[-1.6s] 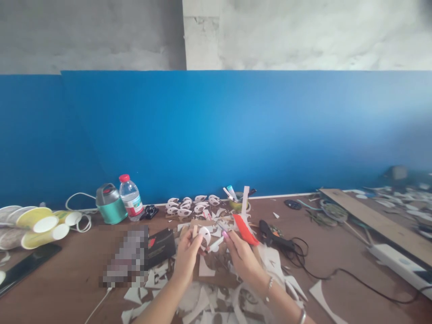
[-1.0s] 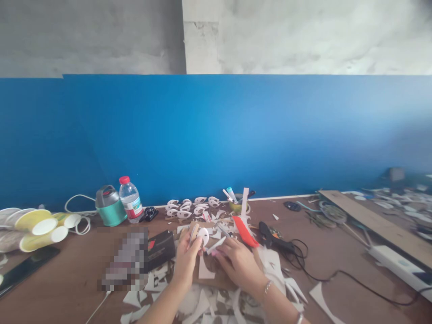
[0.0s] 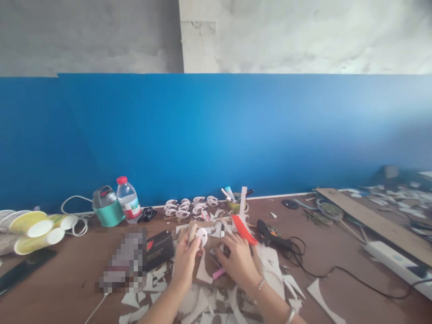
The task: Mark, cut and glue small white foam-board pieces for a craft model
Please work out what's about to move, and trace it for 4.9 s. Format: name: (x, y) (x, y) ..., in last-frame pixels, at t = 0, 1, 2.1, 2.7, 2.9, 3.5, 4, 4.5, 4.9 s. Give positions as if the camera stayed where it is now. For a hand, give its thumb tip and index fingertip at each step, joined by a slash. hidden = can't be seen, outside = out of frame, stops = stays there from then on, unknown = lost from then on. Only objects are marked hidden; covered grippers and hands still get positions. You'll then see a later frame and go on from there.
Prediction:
white marker with pink ends: (222, 271) (246, 295) stops
white marker with black ends: hidden hidden (220, 252) (228, 234) (226, 239) (232, 253) stops
right hand: (221, 247)/(219, 249) (229, 244)/(222, 238) (219, 254)/(216, 239) (229, 245)/(219, 243) (232, 247)/(224, 238) (225, 247)/(224, 248) stops

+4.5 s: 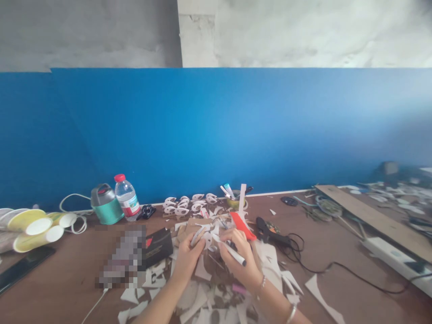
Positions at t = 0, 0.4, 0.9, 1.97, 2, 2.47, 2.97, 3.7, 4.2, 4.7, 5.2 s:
small white foam-board model piece: (206, 238) (206, 239) (206, 239) (215, 248) (215, 249) (214, 248) (212, 246) (211, 245) (210, 245) (209, 245) (198, 235)
white marker with black ends: (230, 250) (230, 250) (232, 250) (239, 234) (239, 234) (240, 234) (235, 240) (232, 241) (230, 242) (227, 245) (218, 259)
left hand: (206, 238)/(206, 231) (206, 238)/(206, 232) (205, 237)/(205, 231) (219, 247)/(216, 239) (219, 248)/(217, 240) (218, 247)/(216, 242) (215, 243)/(213, 239) (214, 242)/(212, 239) (213, 243)/(212, 237) (211, 242)/(210, 236) (198, 232)/(196, 225)
right hand: (223, 243)/(222, 246) (223, 243)/(222, 245) (225, 242)/(222, 244) (231, 229)/(235, 243) (231, 229)/(235, 243) (227, 230)/(231, 243) (224, 236)/(229, 249) (223, 236)/(226, 251) (220, 238)/(221, 253) (218, 243)/(214, 250) (240, 255)/(221, 242)

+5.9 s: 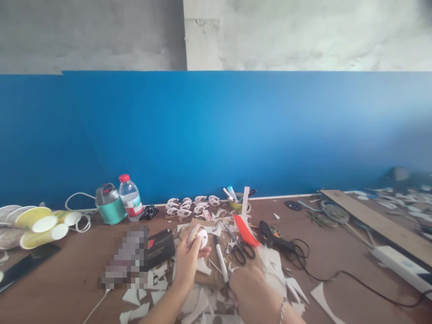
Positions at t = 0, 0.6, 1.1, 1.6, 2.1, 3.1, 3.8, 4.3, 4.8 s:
small white foam-board model piece: (201, 237) (203, 239) (203, 239) (204, 239) (208, 243) stops
white marker with pink ends: hidden hidden (238, 238) (227, 244) (239, 259) stops
left hand: (202, 236)/(199, 228) (205, 236)/(202, 230) (205, 237)/(202, 230) (206, 236)/(202, 231) (212, 241)/(210, 236) (213, 242)/(211, 239) stops
right hand: (244, 299)/(243, 307) (225, 244)/(221, 245) (236, 241)/(234, 222) (232, 251)/(223, 243) (227, 247)/(228, 249) stops

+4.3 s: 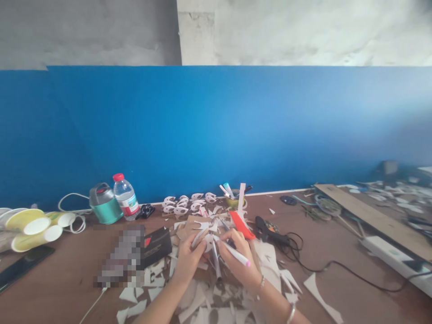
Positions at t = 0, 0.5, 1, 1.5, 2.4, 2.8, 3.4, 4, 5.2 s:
small white foam-board model piece: (206, 241) (206, 241) (206, 241) (206, 241) (205, 247) (204, 231) stops
left hand: (210, 239)/(208, 235) (209, 239)/(208, 235) (210, 239)/(208, 236) (210, 238)/(207, 235) (206, 246)/(210, 243) (200, 234)/(199, 233) stops
right hand: (222, 242)/(223, 246) (222, 241)/(223, 246) (223, 241)/(223, 246) (222, 237)/(219, 237) (222, 236)/(222, 231) (225, 244)/(225, 245) stops

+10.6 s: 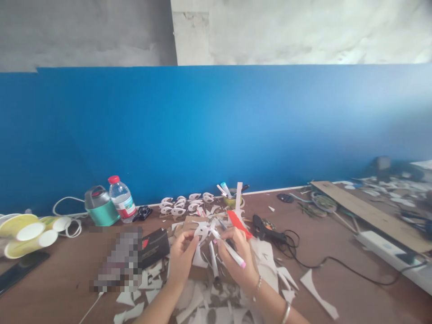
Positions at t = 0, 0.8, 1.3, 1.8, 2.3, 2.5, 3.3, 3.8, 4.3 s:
small white foam-board model piece: (202, 230) (203, 230) (203, 232) (203, 233) (205, 235) (206, 235) (206, 236) (204, 234) (206, 249)
white marker with pink ends: (229, 249) (231, 245) (230, 241) (230, 243) (229, 243) (230, 243) (230, 242) (239, 241) (231, 241)
left hand: (197, 236)/(197, 235) (198, 236)/(198, 234) (197, 237)/(198, 235) (200, 237)/(198, 235) (200, 237)/(200, 234) (201, 237)/(202, 234) (201, 238)/(201, 237) (199, 235)/(198, 232) (211, 245)/(208, 243)
right hand: (223, 241)/(222, 243) (224, 237)/(222, 238) (219, 238)/(219, 230) (218, 237)/(218, 232) (217, 242)/(216, 232) (216, 243)/(215, 233) (216, 239)/(217, 232) (227, 229)/(222, 228) (214, 245)/(217, 231)

